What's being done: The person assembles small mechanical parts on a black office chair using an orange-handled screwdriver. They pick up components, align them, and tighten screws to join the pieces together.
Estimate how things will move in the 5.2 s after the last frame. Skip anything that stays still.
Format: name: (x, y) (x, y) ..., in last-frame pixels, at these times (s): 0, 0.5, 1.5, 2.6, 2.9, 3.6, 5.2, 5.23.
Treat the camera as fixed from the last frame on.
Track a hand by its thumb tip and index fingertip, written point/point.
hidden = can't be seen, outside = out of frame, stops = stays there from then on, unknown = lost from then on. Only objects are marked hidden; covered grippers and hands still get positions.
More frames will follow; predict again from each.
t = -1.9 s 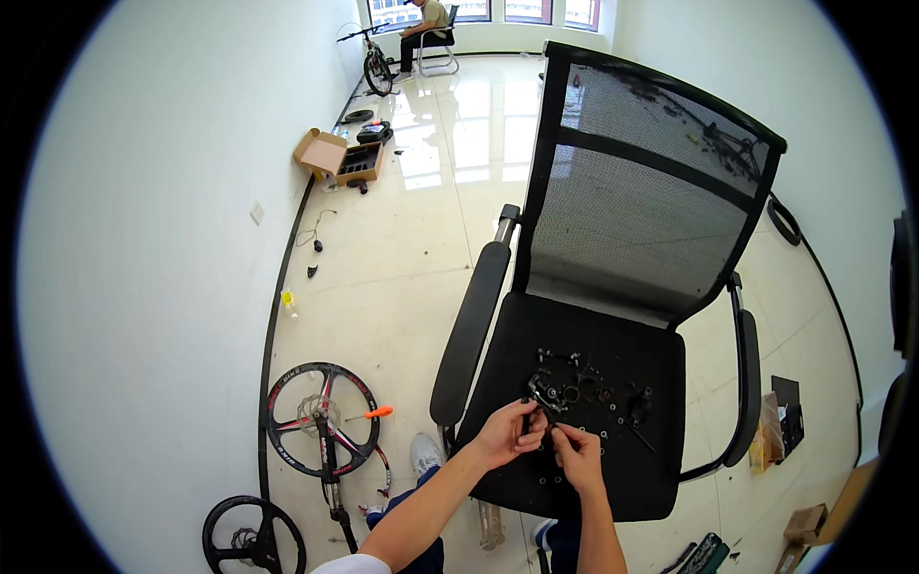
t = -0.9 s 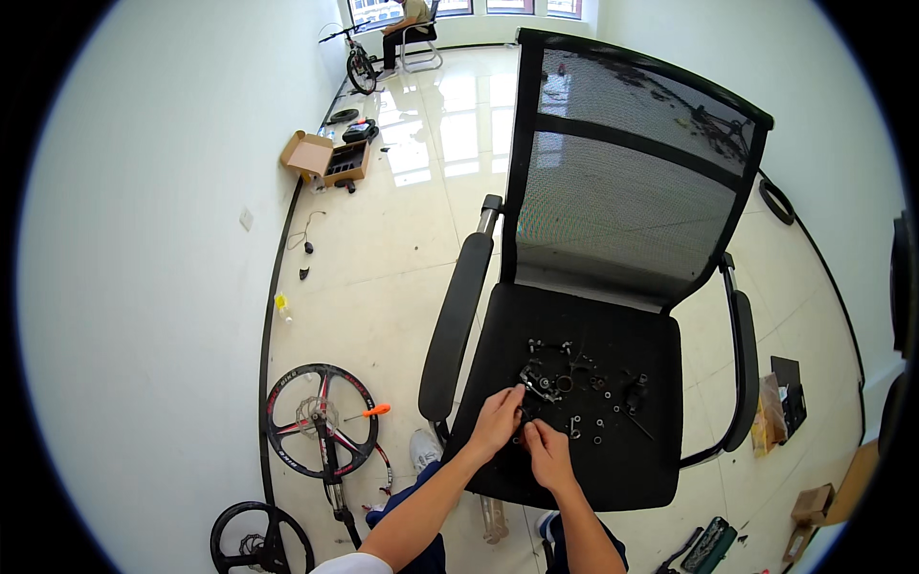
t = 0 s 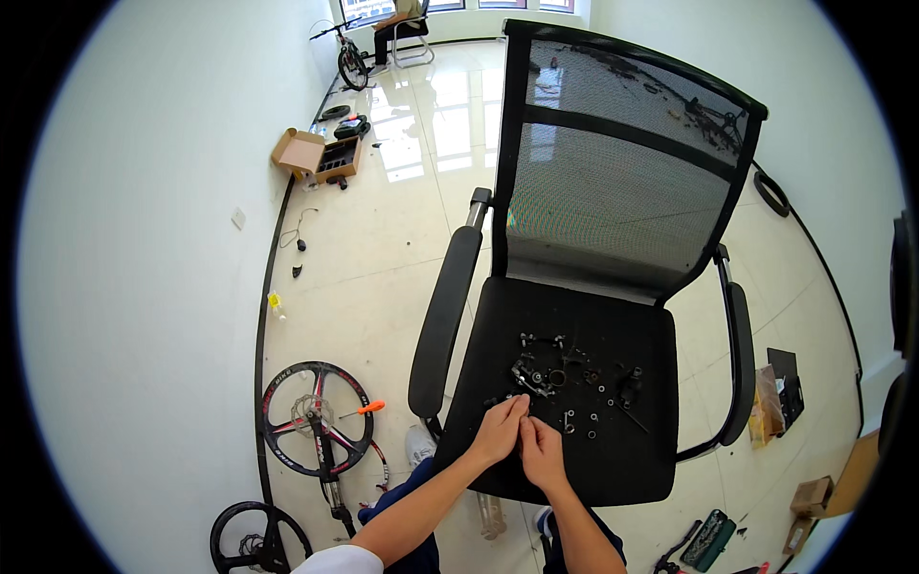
black brake mounting bracket with silver bolts: hidden hidden (551, 421) hidden hidden (577, 428) (571, 423) (570, 423)
left hand: (526, 395)/(526, 415) (533, 411)/(535, 417) (522, 385)/(545, 400) (552, 381)/(572, 407) (550, 391)/(572, 426) (551, 397)/(564, 409) (548, 427)/(550, 431) (547, 426)/(550, 431)
right hand: (524, 420)/(521, 434) (522, 443)/(518, 419) (537, 415)/(528, 422) (551, 417)/(540, 437) (550, 423)/(534, 433) (600, 408)/(580, 434) (579, 407)/(568, 424) (579, 407)/(568, 423)

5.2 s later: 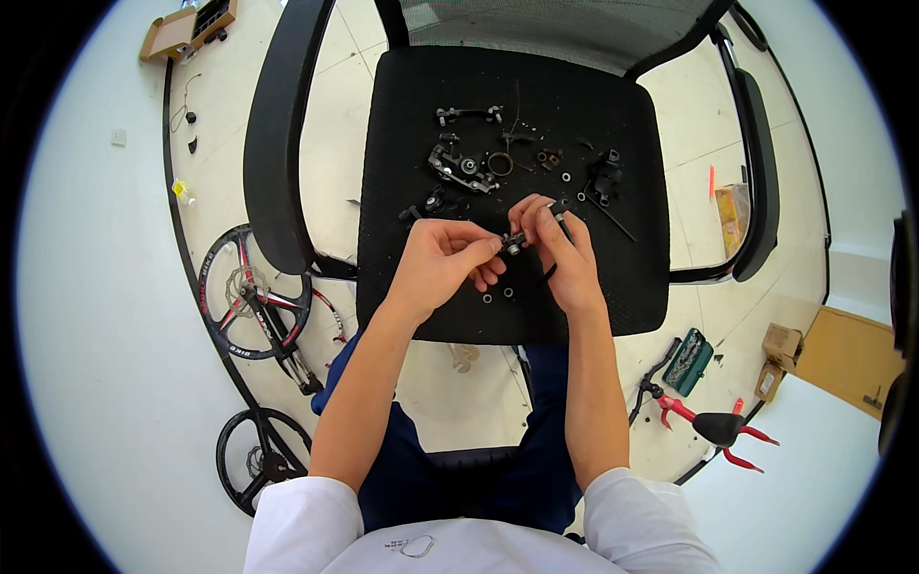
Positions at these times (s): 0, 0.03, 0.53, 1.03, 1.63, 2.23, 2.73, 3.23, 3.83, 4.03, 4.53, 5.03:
black brake mounting bracket with silver bolts: (528, 234) (527, 233) (525, 234) (530, 231) (543, 218) (537, 221) (536, 222) (561, 229) (530, 241) (525, 245) (525, 230) (525, 218)
short black hex key: (550, 271) (548, 270) (552, 234) (562, 234) (563, 267) hidden hidden (589, 264) (563, 292) hidden hidden hidden
left hand: (495, 242)/(500, 247) (494, 241)/(500, 246) (492, 240)/(500, 241) (495, 238)/(503, 239) (471, 211)/(478, 219) (501, 244)/(505, 228) (501, 246)/(501, 236) (527, 225)/(525, 218) (502, 195)/(536, 225) (505, 205)/(532, 228) (493, 208)/(523, 234) (510, 234)/(511, 212)
right hand: (538, 210)/(525, 235) (537, 210)/(524, 234) (528, 213)/(530, 241) (530, 209)/(522, 230) (557, 193)/(546, 223) (544, 196)/(537, 226) (540, 199)/(533, 226) (606, 187)/(567, 234) (549, 200)/(510, 237) (539, 207)/(502, 231) (516, 211)/(491, 244) (519, 216)/(526, 221)

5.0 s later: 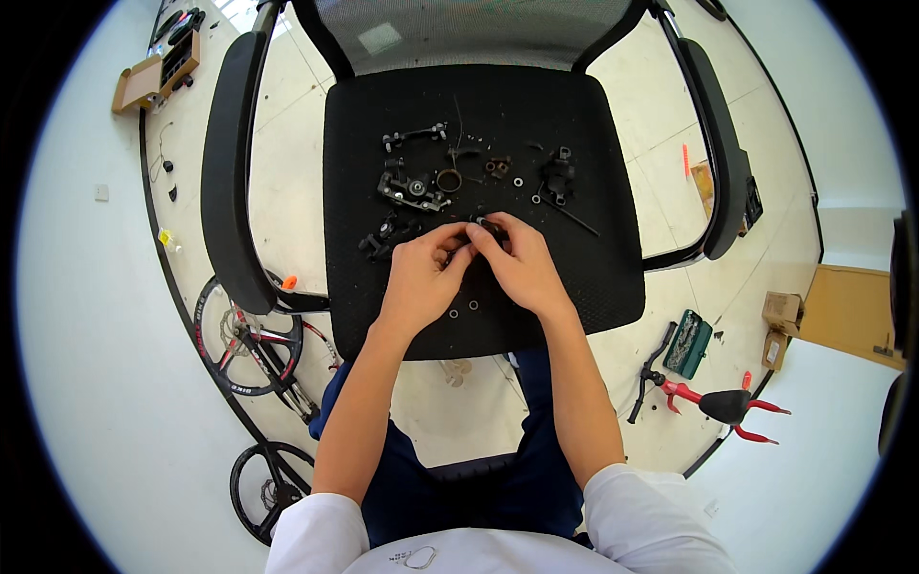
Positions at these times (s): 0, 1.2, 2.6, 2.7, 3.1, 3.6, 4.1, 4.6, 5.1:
black brake mounting bracket with silver bolts: (481, 230) (460, 236) (478, 233) (473, 231) (467, 232) (473, 232) (480, 234) (456, 233) (469, 237)
short black hex key: hidden (515, 212) (477, 197) (477, 197) (477, 197) (477, 197) hidden hidden hidden
long black hex key: (572, 217) hidden (496, 222) (493, 247) (472, 266) (487, 260) (487, 249) (480, 241) (471, 232)
left hand: (468, 248)/(467, 226) (469, 251)/(466, 230) (476, 229)/(485, 234) (472, 228)/(480, 231) (463, 230)/(464, 226) (468, 234)/(475, 224) (473, 246)/(475, 233) (449, 229)/(450, 225) (463, 234)/(471, 228)
right hand: (472, 229)/(483, 232) (532, 219)/(538, 203) (497, 236)/(493, 224) (490, 245)/(485, 233) (498, 225)/(495, 218) (487, 232)/(485, 223) (492, 226)/(491, 209) (501, 212)/(501, 205) (482, 227)/(485, 221)

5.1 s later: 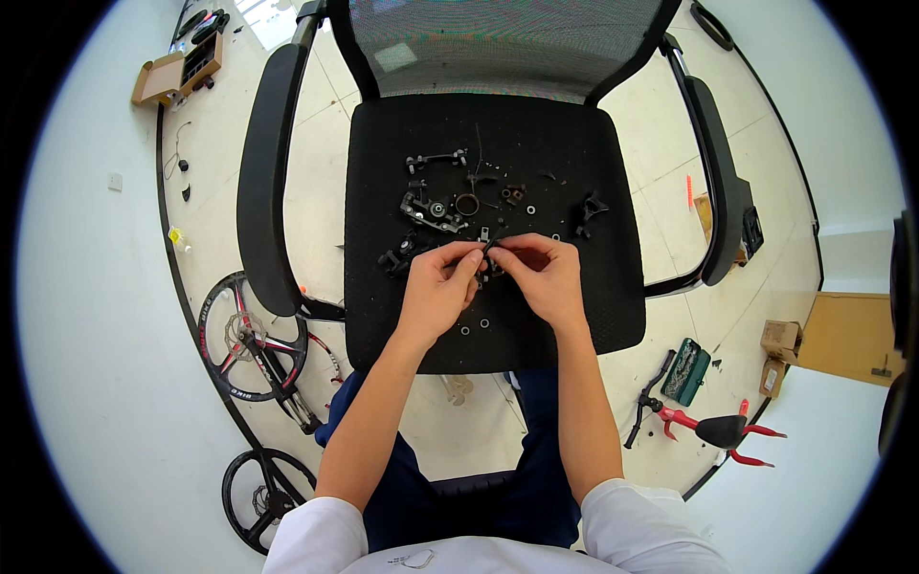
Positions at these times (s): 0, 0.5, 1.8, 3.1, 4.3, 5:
black brake mounting bracket with silver bolts: (484, 258) (484, 256) (479, 238) (462, 252) (441, 254) (455, 263)
long black hex key: (490, 253) (486, 253) (506, 262) (467, 261) (567, 259) (567, 259)
left hand: (479, 255)/(486, 250) (472, 262)/(476, 256) (468, 256)/(468, 252) (464, 256)/(459, 239) (424, 222)/(454, 223) (454, 236)/(478, 246)
right hand: (498, 250)/(500, 244) (497, 257)/(498, 247) (547, 228)/(548, 222) (484, 245)/(484, 245) (500, 242)/(503, 239) (483, 259)/(483, 257)

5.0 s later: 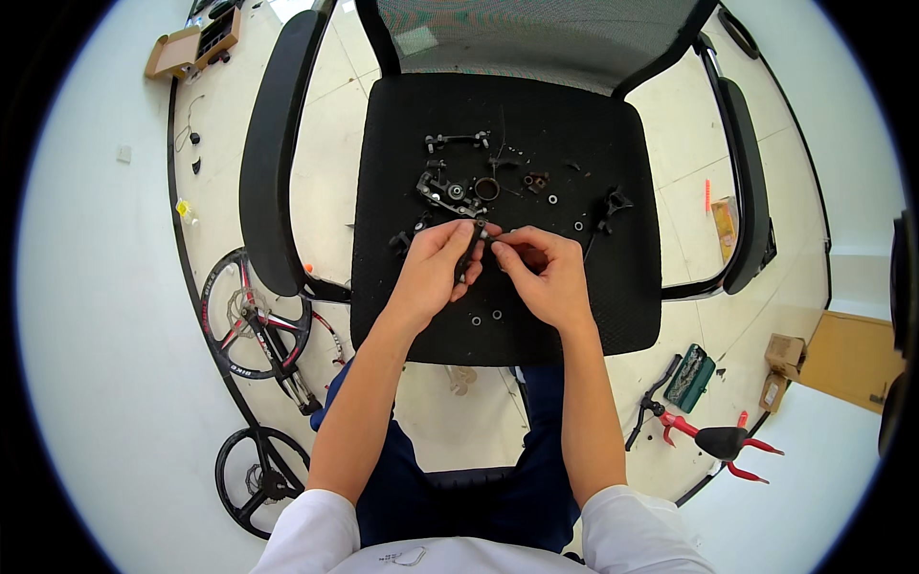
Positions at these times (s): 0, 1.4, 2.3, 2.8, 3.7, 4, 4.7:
black brake mounting bracket with silver bolts: (471, 250) (409, 230) (452, 240) (472, 250) (459, 265) (467, 259) (488, 243)
short black hex key: (497, 238) (457, 234) (480, 218) (481, 232) (473, 249) hidden hidden
left hand: (472, 222)/(496, 234) (422, 210)/(426, 233) (442, 201)/(454, 244) (461, 209)/(468, 254) (455, 224)/(469, 264) (456, 222)/(457, 262) (481, 266)/(473, 249)
right hand: (500, 248)/(500, 246) (491, 234)/(506, 257) (498, 225)/(485, 214) (488, 238)/(484, 235) (482, 259)/(478, 242) (468, 259)/(467, 240) (499, 221)/(484, 230)

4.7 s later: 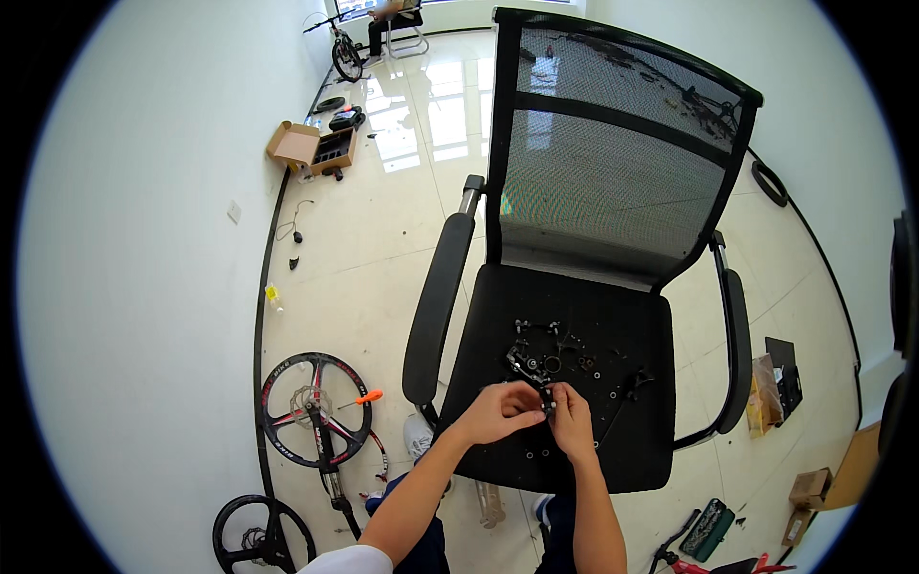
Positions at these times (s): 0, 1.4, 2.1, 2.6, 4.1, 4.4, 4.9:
black brake mounting bracket with silver bolts: (547, 400) hidden (517, 408) (520, 403) (511, 400) (518, 407) hidden
short black hex key: hidden hidden hidden (528, 397) (516, 418) (516, 426) hidden
left hand: (541, 414)/(536, 403) (499, 353)/(509, 392) (511, 376)/(533, 386) (518, 384)/(526, 408) (508, 367)/(521, 384) (520, 376)/(529, 393) (538, 408)/(546, 417)
right hand: (557, 386)/(545, 391) (523, 403)/(524, 421) (548, 389)/(540, 405) (525, 405)/(521, 403) (523, 421)/(522, 431) (521, 430)/(522, 433) (521, 450)/(525, 450)

